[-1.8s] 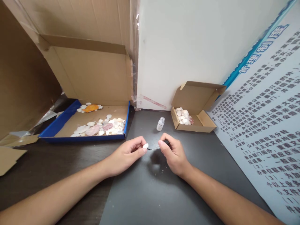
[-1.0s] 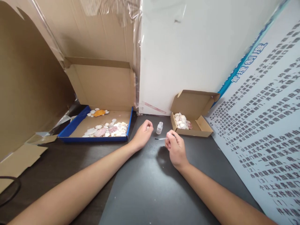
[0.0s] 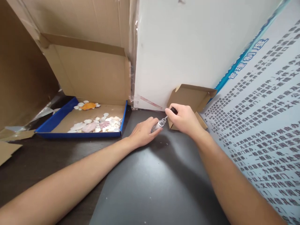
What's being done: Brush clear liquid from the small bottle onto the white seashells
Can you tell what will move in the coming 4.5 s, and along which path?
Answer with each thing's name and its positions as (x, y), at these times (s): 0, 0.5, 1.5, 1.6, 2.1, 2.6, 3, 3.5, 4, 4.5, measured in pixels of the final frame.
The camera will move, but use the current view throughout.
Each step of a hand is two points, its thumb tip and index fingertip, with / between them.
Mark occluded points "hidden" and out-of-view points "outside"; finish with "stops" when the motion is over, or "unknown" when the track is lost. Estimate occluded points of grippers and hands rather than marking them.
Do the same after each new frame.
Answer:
small brush with black cap handle: (170, 114) (167, 117) (167, 119) (167, 119) (170, 115) (168, 119) (168, 116) (166, 115) (167, 116) (167, 120)
right hand: (168, 111)/(176, 117) (166, 111)/(174, 119) (163, 111)/(175, 123) (163, 110)/(174, 123) (168, 103)/(177, 116) (164, 108)/(174, 120) (166, 108)/(172, 119) (166, 111)/(168, 118) (162, 118)/(165, 120) (165, 114)/(169, 122)

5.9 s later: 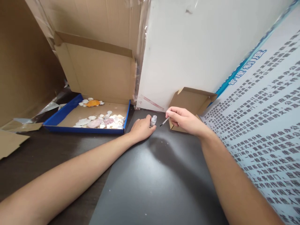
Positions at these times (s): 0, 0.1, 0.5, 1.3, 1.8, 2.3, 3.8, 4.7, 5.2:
small white seashell: hidden hidden (137, 143) (138, 146) (141, 143) (145, 143) stops
small brush with black cap handle: (167, 119) (169, 117) (163, 136) (157, 142) (158, 144) (157, 142) stops
left hand: (155, 126)/(151, 124) (153, 126)/(151, 123) (143, 142)/(144, 144) (144, 149)/(145, 148) (139, 149)/(145, 145) (150, 147)/(145, 147) (146, 151)/(143, 149) stops
right hand: (167, 112)/(168, 119) (169, 109)/(171, 117) (164, 128)/(163, 137) (159, 133)/(159, 142) (161, 136)/(162, 142) (157, 140)/(157, 143) (155, 140)/(161, 148) (156, 141)/(162, 150) (156, 140)/(165, 151)

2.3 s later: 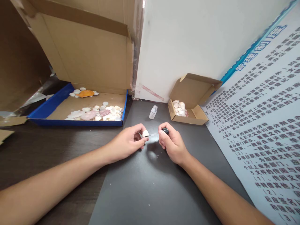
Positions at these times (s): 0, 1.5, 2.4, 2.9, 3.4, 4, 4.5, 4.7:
right hand: (158, 131)/(159, 134) (157, 131)/(163, 139) (157, 132)/(164, 141) (158, 131)/(167, 142) (159, 129)/(171, 140) (157, 131)/(169, 142) (159, 131)/(168, 142) (158, 132)/(166, 142)

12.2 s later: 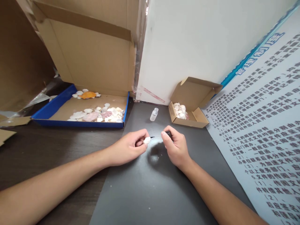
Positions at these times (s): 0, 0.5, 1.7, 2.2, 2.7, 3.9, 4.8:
small brush with black cap handle: (162, 135) (162, 135) (158, 138) (165, 136) (157, 144) (162, 139) (161, 139)
left hand: (147, 146)/(144, 146) (150, 144)/(144, 144) (151, 141)/(145, 143) (151, 140)/(145, 142) (150, 143)/(146, 143) (152, 139)/(147, 139) (151, 138)/(147, 139)
right hand: (161, 133)/(165, 141) (161, 134)/(165, 142) (159, 141)/(156, 143) (162, 141)/(156, 135) (156, 148)/(149, 142) (160, 143)/(155, 139) (160, 143)/(158, 141)

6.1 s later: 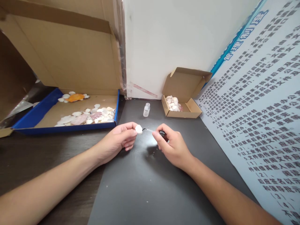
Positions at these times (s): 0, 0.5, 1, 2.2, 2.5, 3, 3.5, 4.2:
small white seashell: (139, 129) (139, 130) (139, 131) (141, 134) (140, 133) (141, 135) (141, 136) (140, 133)
left hand: (141, 132)/(138, 133) (142, 132)/(138, 135) (142, 132)/(138, 134) (147, 136)/(141, 139) (145, 135)/(140, 137) (146, 137)/(140, 139) (146, 137)/(140, 141) (143, 137)/(140, 138)

